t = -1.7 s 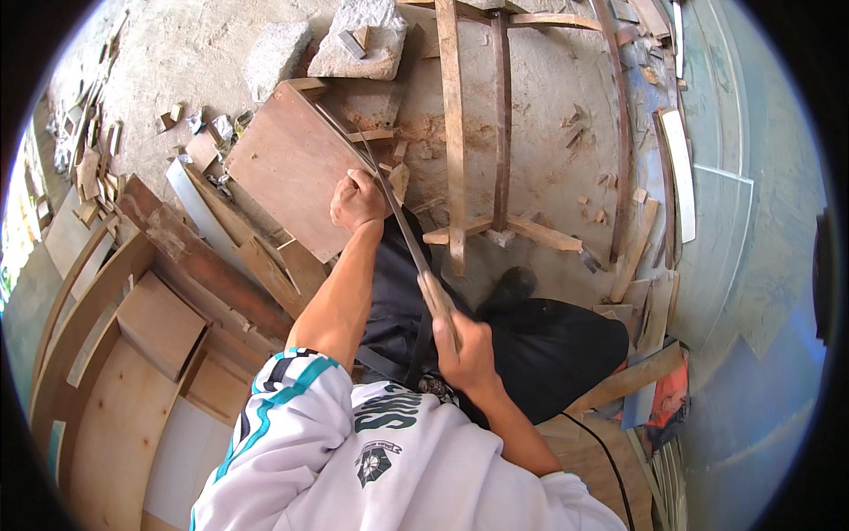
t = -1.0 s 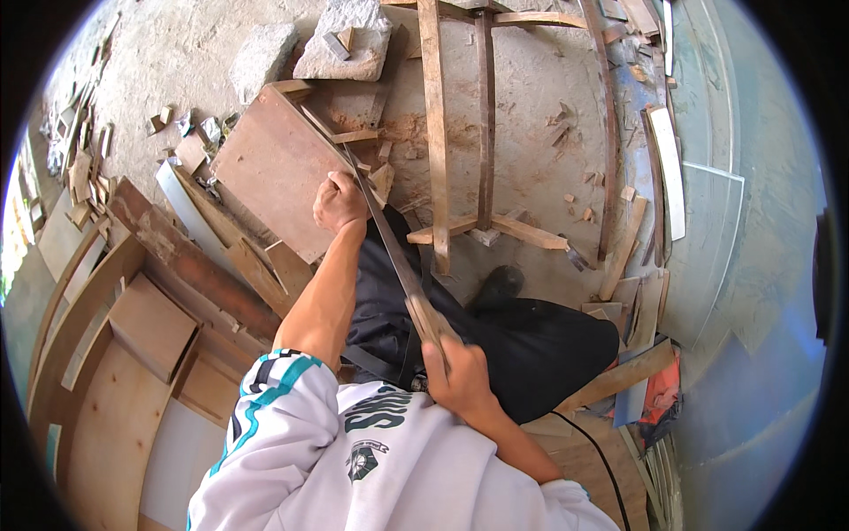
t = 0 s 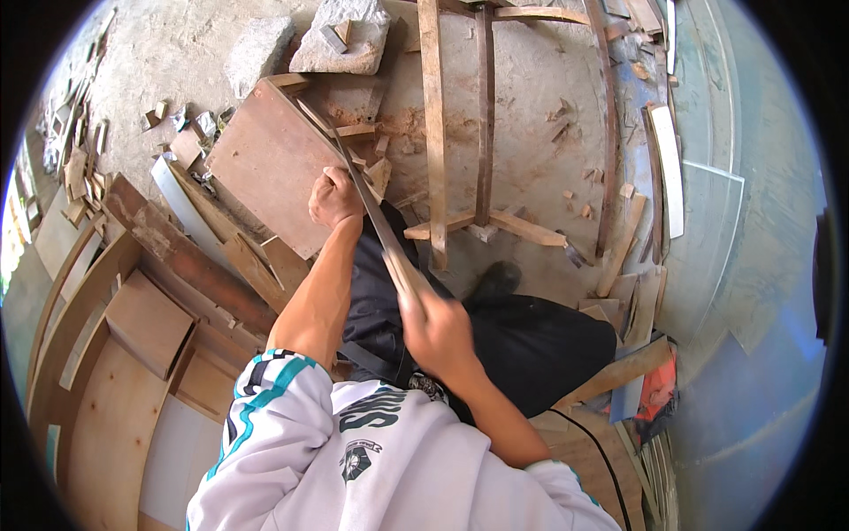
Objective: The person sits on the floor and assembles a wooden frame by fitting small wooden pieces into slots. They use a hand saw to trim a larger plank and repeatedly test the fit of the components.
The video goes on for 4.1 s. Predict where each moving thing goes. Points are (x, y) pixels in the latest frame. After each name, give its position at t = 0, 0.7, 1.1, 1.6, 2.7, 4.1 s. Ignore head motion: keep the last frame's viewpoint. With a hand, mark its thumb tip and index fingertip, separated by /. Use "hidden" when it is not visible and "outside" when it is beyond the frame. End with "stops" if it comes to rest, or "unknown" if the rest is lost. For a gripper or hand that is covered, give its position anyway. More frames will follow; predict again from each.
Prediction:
hand saw with wooden handle: (383, 234) (378, 221) (398, 260) (365, 191) (356, 174) (376, 209)
right hand: (405, 290)/(408, 298) (402, 288)/(402, 283) (410, 310)/(410, 305) (392, 252)/(392, 249) (386, 254)/(388, 251) (393, 258)/(392, 258)

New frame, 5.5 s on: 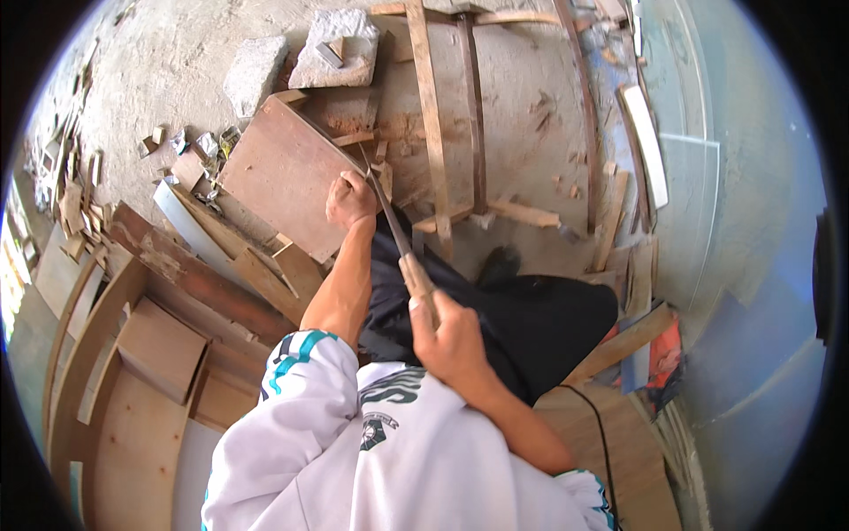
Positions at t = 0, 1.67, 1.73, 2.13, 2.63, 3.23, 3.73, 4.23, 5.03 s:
hand saw with wooden handle: (401, 242) (398, 226) (406, 239) (414, 255) (371, 185) (425, 231) (487, 92) (574, 181) (558, 189)
small wooden block: hidden hidden hidden hidden hidden (361, 178) (359, 162) (358, 145) (504, 185)
left hand: (345, 170)/(353, 181) (343, 176)/(350, 185) (344, 175)/(349, 184) (340, 172)/(350, 179) (339, 172)/(351, 179) (338, 173)/(344, 180) (323, 145)/(324, 152) (373, 143)/(352, 147) (520, 185)/(504, 166)
right hand: (412, 279)/(414, 283) (404, 252)/(404, 246) (432, 287)/(424, 268) (435, 303)/(429, 275) (401, 232)/(401, 240) (446, 284)/(449, 288) (551, 169)/(546, 164) (608, 218)/(612, 223) (565, 195)/(564, 175)

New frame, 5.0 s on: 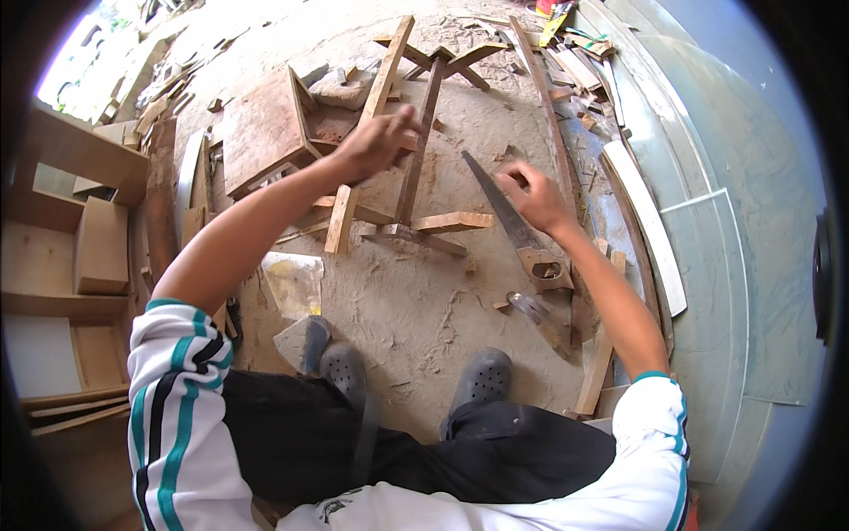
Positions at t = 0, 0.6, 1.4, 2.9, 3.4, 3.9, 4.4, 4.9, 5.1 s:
small wooden block: (409, 137) (424, 172) (440, 213) (442, 217) (444, 212) (438, 208) (436, 212) (444, 212) hidden
long dark wooden strip: (552, 126) (552, 126) (552, 126) (577, 170) (518, 140) (465, 137) (460, 143) stops
left hand: (411, 105)/(420, 134) (427, 177)/(427, 172) (422, 231)/(422, 209) (438, 235)/(432, 217) (436, 232)/(434, 215) (440, 229)/(437, 211) (439, 228)/(441, 193) (441, 227)/(439, 208) (435, 214)/(440, 211)
right hand: (497, 179)/(505, 178) (449, 215)/(451, 193) (447, 224)/(449, 195) (586, 304)/(601, 297) (487, 236)/(500, 245) (441, 230)/(468, 228) (438, 231)/(463, 231) stops

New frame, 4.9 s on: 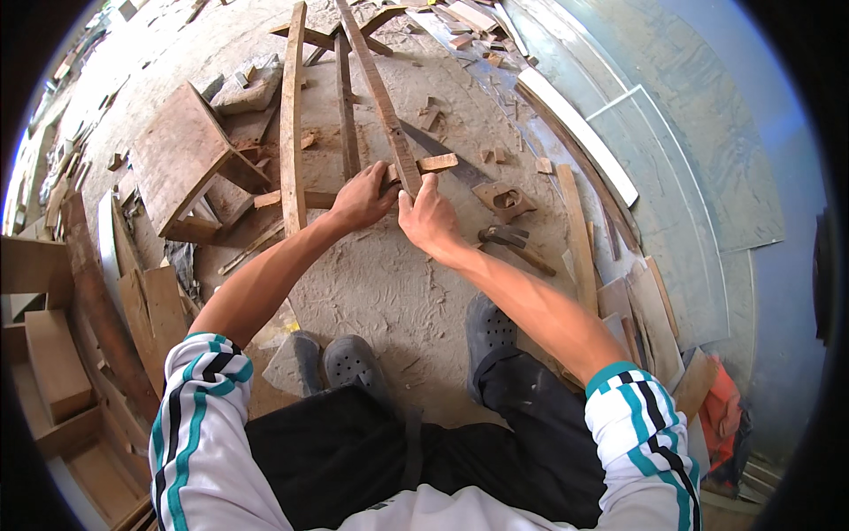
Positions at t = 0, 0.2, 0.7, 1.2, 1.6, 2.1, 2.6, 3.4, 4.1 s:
small wooden block: (393, 174) hidden hidden hidden hidden (377, 157) (382, 176) (384, 176) hidden
long dark wooden strip: (383, 106) (379, 104) (379, 92) (383, 84) (388, 85) (396, 98) stops
left hand: (395, 189)/(386, 172) (388, 175)/(388, 174) (384, 137)/(399, 168) (409, 154)/(402, 177) (406, 151)/(398, 173) (361, 132)/(385, 156) (384, 195)/(371, 182) (385, 194)/(374, 179) (404, 167)/(396, 176)

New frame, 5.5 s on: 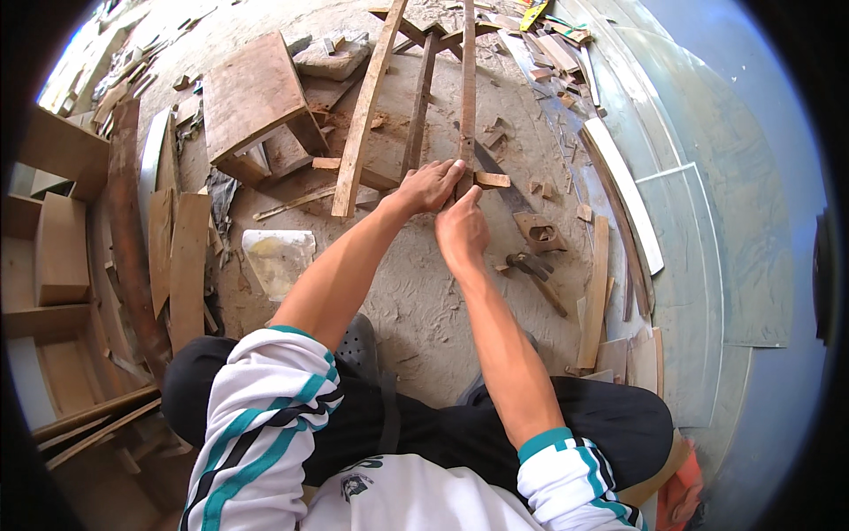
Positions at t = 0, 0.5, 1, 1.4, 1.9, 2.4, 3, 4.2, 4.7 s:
long dark wooden strip: (468, 106) (468, 107) (466, 106) (466, 110) (468, 115) (464, 110) (458, 118) (463, 118) (460, 138)
pale rectangular wooden board: hidden hidden hidden hidden hidden (612, 410) (612, 410) (612, 410) (586, 406)
left hand: (461, 165)/(454, 165) (428, 147)/(441, 152) (430, 207)/(422, 191) (428, 164)/(372, 135) (461, 174)/(399, 136) (476, 163)/(451, 163) (469, 163)/(448, 160) (475, 170)/(450, 158) (485, 182)/(459, 167)
right hand: (451, 204)/(468, 197) (449, 199)/(472, 196) (451, 195)/(473, 195) (451, 195)/(472, 194) (450, 196)/(467, 196) (438, 202)/(465, 190) (558, 222)/(553, 236) (615, 336)/(618, 337) (571, 413)/(580, 388)

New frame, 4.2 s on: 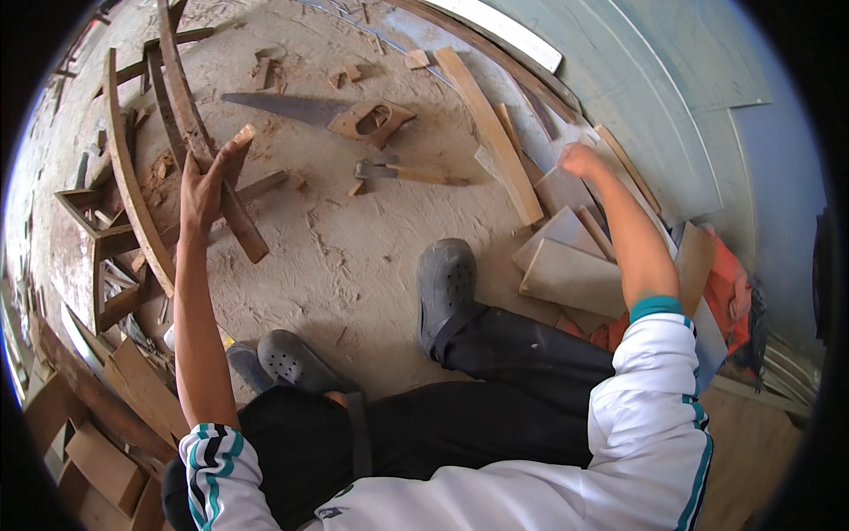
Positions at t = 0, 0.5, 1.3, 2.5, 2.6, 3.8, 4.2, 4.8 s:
long dark wooden strip: (187, 113) (205, 127) (191, 102) (151, 86) (160, 83) (174, 90) stops
pale rectangular wooden board: (577, 279) (547, 288) (600, 229) (148, 166) (153, 167) (136, 228) stops
left hand: (231, 144)/(219, 148) (253, 142)/(234, 145) (268, 147)/(225, 137) (243, 164)/(220, 165) (248, 165)/(221, 166) (259, 176)/(251, 193) (261, 167)/(254, 186) (264, 166)/(257, 182)
right hand: (557, 163)/(563, 161) (556, 275)/(549, 243) (654, 181)/(648, 164) (251, 82)/(249, 90) (253, 86)/(252, 94) (231, 143)/(291, 135) (229, 138)/(284, 127) (234, 131)/(293, 121)

